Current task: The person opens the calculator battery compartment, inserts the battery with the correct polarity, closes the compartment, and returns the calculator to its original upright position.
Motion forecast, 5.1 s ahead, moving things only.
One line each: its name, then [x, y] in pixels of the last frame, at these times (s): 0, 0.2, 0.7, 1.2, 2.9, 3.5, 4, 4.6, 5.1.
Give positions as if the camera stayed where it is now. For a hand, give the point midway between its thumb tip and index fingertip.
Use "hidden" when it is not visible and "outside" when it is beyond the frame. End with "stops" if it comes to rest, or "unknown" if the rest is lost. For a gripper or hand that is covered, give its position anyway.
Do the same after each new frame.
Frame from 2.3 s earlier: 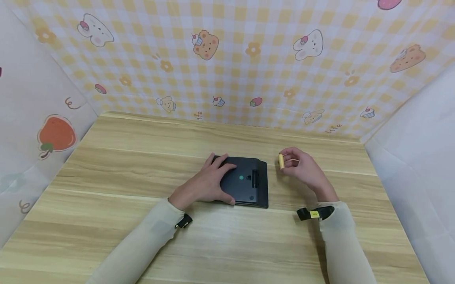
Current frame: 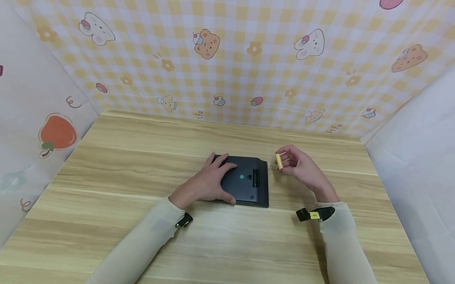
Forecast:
yellow battery: [279, 161] [277, 161] [275, 163] [272, 164] [260, 170] [258, 169] [256, 172] stops
right hand: [276, 163] [275, 163] [273, 163] [270, 164] [256, 170] [254, 163] [253, 166] [253, 169] [254, 171]

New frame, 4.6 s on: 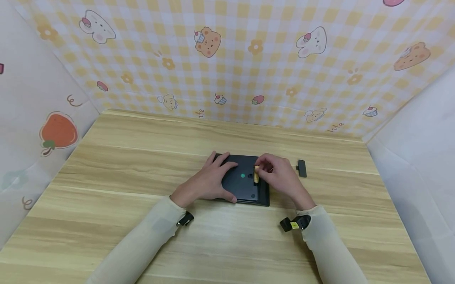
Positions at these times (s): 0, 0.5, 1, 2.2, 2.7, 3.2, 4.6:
right hand: [254, 168] [255, 170] [255, 173] [254, 186] stops

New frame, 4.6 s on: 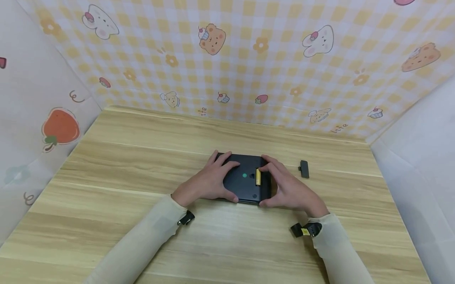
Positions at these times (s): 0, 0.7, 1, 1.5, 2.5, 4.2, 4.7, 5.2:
right hand: [257, 189] [257, 189] [257, 188] [256, 188] [257, 187] [301, 168] stops

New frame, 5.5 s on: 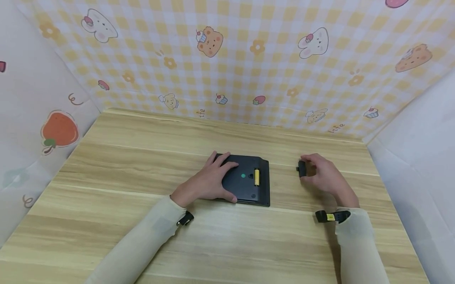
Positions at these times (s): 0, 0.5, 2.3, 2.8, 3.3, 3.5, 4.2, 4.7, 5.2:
black battery cover: [302, 168] [303, 168] [293, 167] [289, 167] [286, 169] [285, 169] [281, 169] [276, 170] [271, 171]
right hand: [300, 169] [300, 169] [291, 168] [286, 169] [283, 170] [282, 170] [279, 170] [274, 171] [268, 173]

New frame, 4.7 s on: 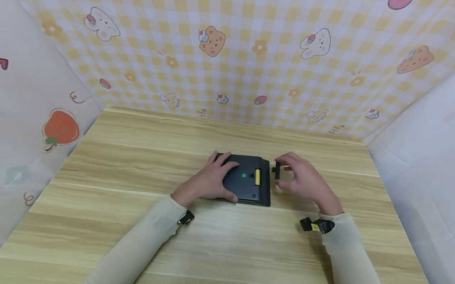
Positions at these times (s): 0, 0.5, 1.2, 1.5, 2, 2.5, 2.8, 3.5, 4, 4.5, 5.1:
black battery cover: [277, 170] [272, 171] [267, 173] [265, 173] [262, 174] [260, 174] stops
right hand: [275, 171] [268, 173] [263, 174] [261, 174] [258, 175] [256, 176] stops

